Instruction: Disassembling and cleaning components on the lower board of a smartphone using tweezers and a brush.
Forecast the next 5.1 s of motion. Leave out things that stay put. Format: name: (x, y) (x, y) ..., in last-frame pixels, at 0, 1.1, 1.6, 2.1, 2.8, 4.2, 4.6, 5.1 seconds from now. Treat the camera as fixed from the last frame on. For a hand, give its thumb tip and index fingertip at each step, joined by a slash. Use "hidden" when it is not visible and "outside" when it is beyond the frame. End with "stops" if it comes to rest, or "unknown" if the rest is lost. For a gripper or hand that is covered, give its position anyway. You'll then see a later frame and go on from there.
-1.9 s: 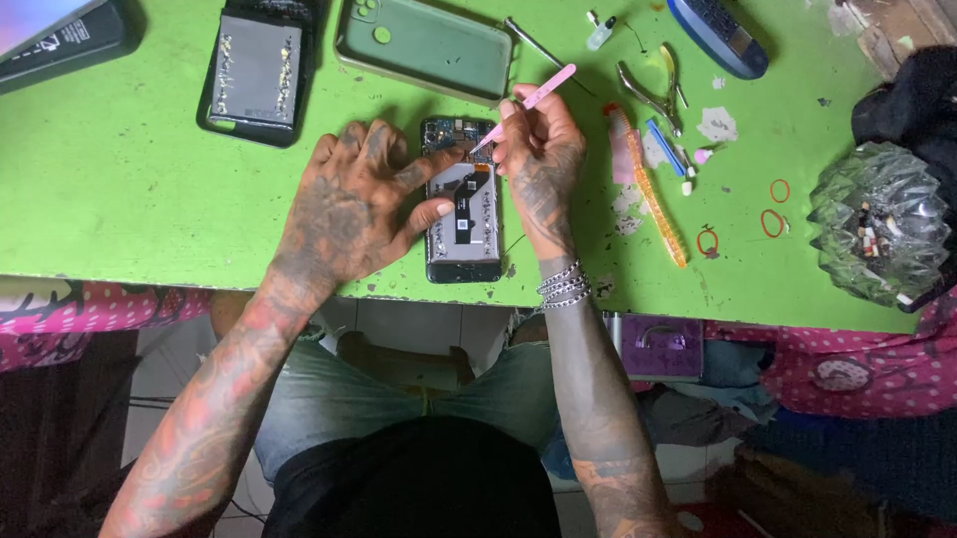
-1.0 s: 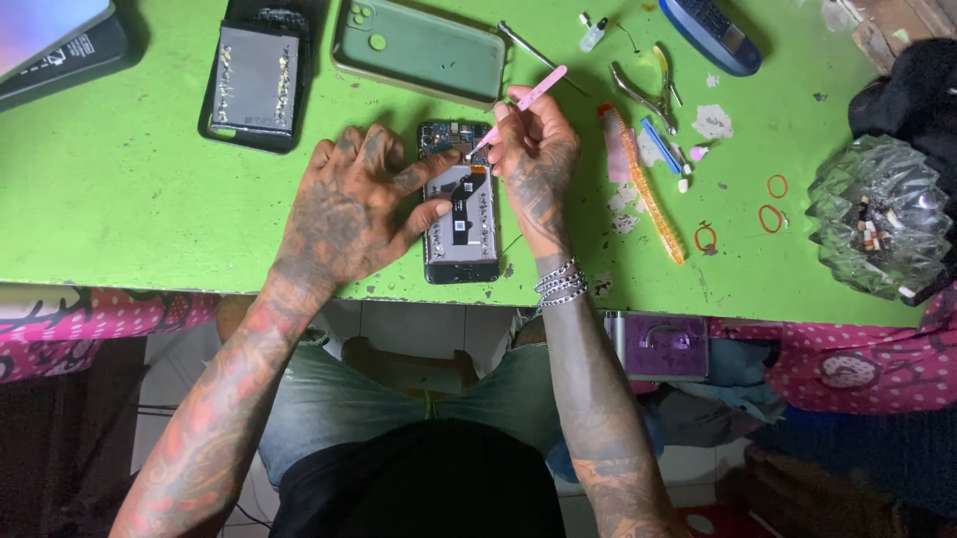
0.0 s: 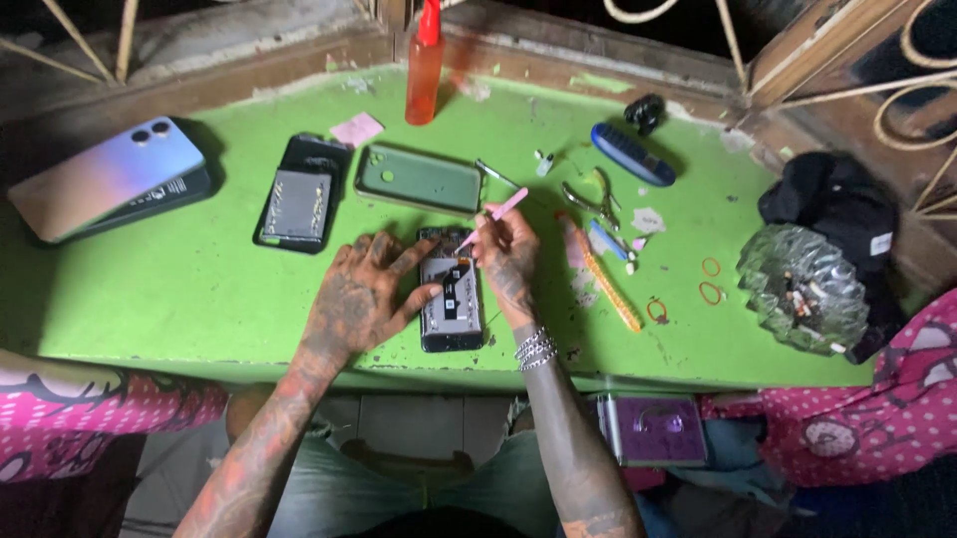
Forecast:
pink tweezers: (493, 218) (498, 167) (524, 181) (515, 228) (508, 223) (509, 230) (503, 228) (497, 224)
left hand: (437, 287)/(431, 247) (416, 277)/(406, 262) (402, 282)/(393, 258) (411, 273)/(396, 258) (427, 282)/(427, 262) (435, 269)/(442, 248) (424, 271)/(429, 255) (422, 266)/(420, 254)
right hand: (480, 218)/(485, 207) (486, 166)/(492, 160) (510, 183)/(513, 175) (506, 238)/(514, 221) (496, 227)/(503, 221) (496, 231)/(505, 232) (490, 227)/(500, 226) (484, 224)/(494, 224)

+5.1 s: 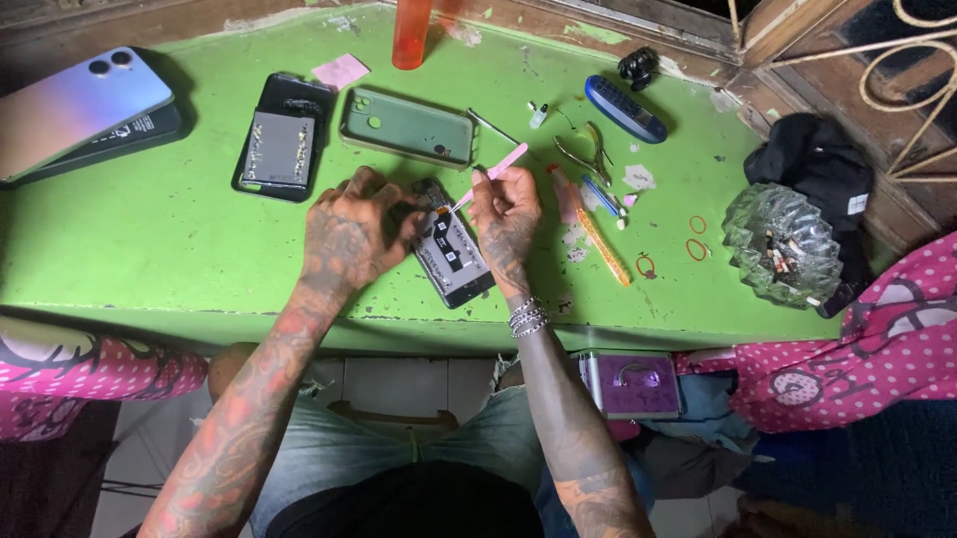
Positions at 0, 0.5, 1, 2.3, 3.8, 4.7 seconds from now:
pink tweezers: (490, 175) (486, 172) (477, 170) (478, 172) (482, 174) (522, 174)
left hand: (414, 216)/(411, 203) (420, 221)/(411, 208) (424, 229)/(422, 203) (422, 230)/(423, 203) (423, 226)/(423, 201) (408, 236)/(391, 195)
right hand: (478, 174)/(487, 175) (477, 171)/(484, 171) (464, 172)/(476, 170) (468, 167)/(478, 169) (471, 169)/(479, 171) (518, 194)/(521, 175)

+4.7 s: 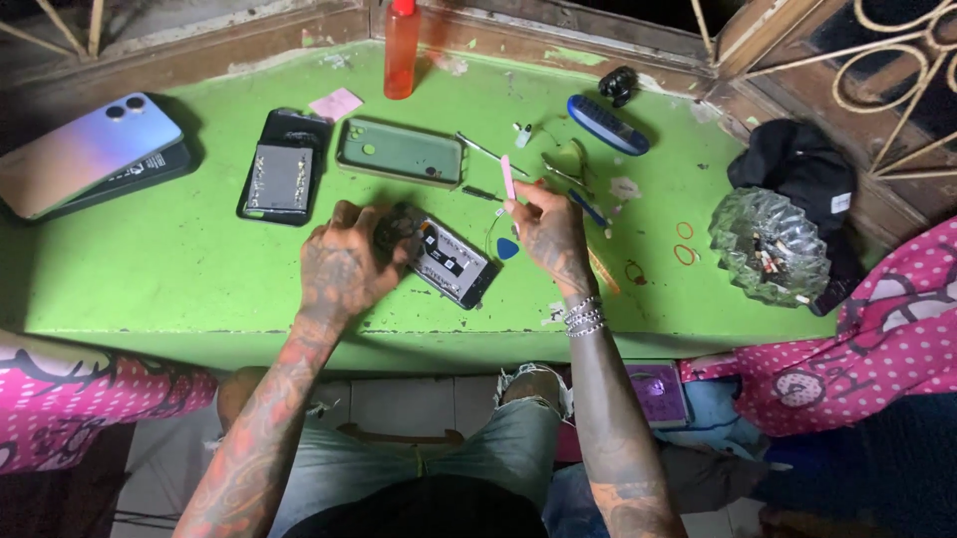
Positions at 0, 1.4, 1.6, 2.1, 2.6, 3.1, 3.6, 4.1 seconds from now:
pink tweezers: (510, 190) (527, 205) stops
small black screwdriver: (480, 193) (480, 193) (480, 193) (480, 193) (480, 193) (479, 191) (506, 173) (517, 234)
thin black antenna wire: (490, 232) (505, 223) (495, 220) (464, 212) stops
left hand: (403, 253)/(387, 215) (430, 289)/(416, 228) (426, 290)/(416, 225) (426, 288)/(408, 229) (425, 293)/(400, 231) (417, 291)/(398, 231) (414, 285)/(397, 226) (416, 281)/(394, 222)
right hand: (507, 209)/(509, 191) (492, 233)/(509, 241) (480, 236)/(493, 241) (533, 222)/(531, 221) (521, 212)/(519, 204) (475, 195)/(473, 186) (498, 172)/(498, 163) (522, 224)/(526, 201)

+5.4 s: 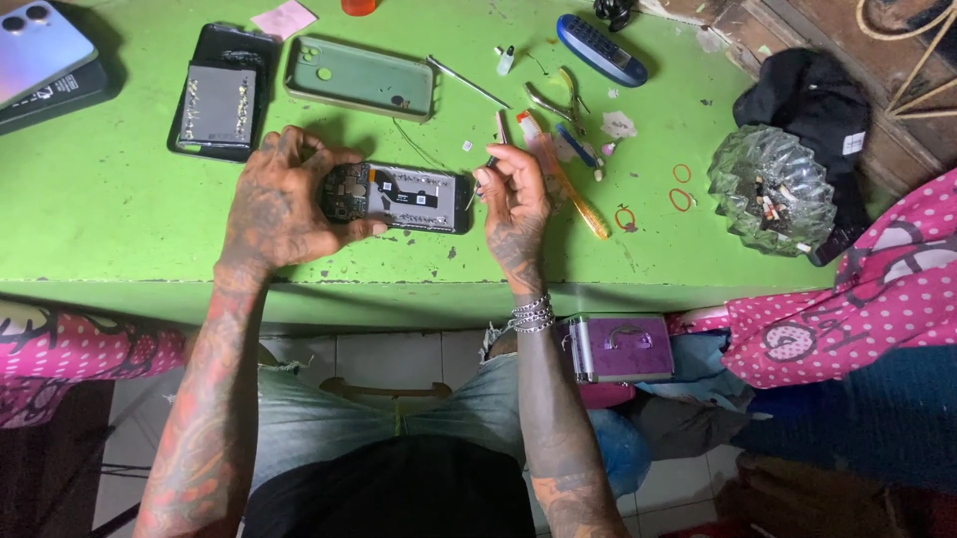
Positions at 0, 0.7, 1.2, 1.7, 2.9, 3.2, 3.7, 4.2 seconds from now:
left hand: (379, 230)/(353, 162) (375, 229)/(353, 164) (398, 218)/(383, 168) (452, 240)/(442, 201) stops
right hand: (485, 167)/(490, 145) (476, 172)/(483, 158) (467, 176)/(480, 162) (477, 175)/(478, 161) (479, 173)/(482, 154) (484, 172)/(481, 152) (480, 176)/(485, 159) (466, 179)/(482, 164)

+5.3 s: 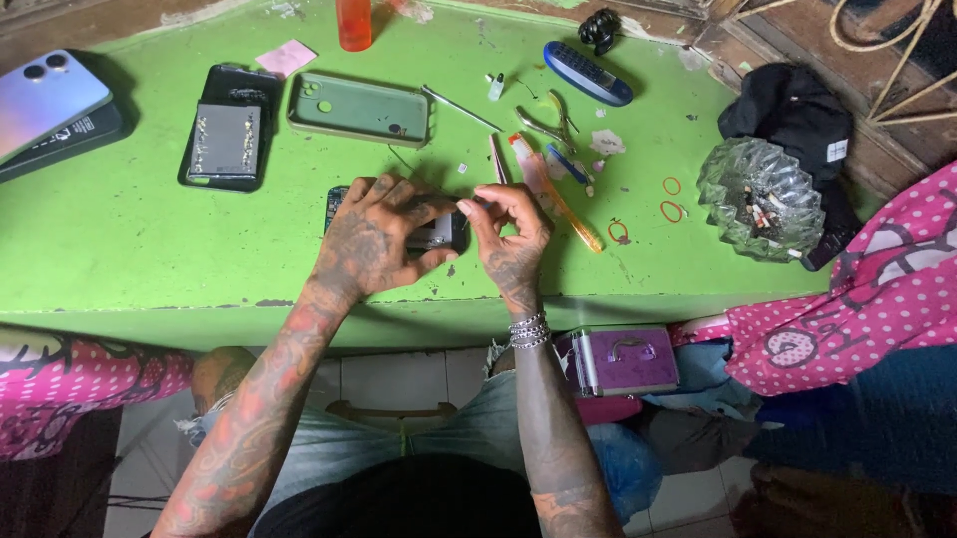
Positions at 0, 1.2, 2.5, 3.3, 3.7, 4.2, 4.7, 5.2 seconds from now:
left hand: (447, 258)/(444, 213) (463, 260)/(434, 209) stops

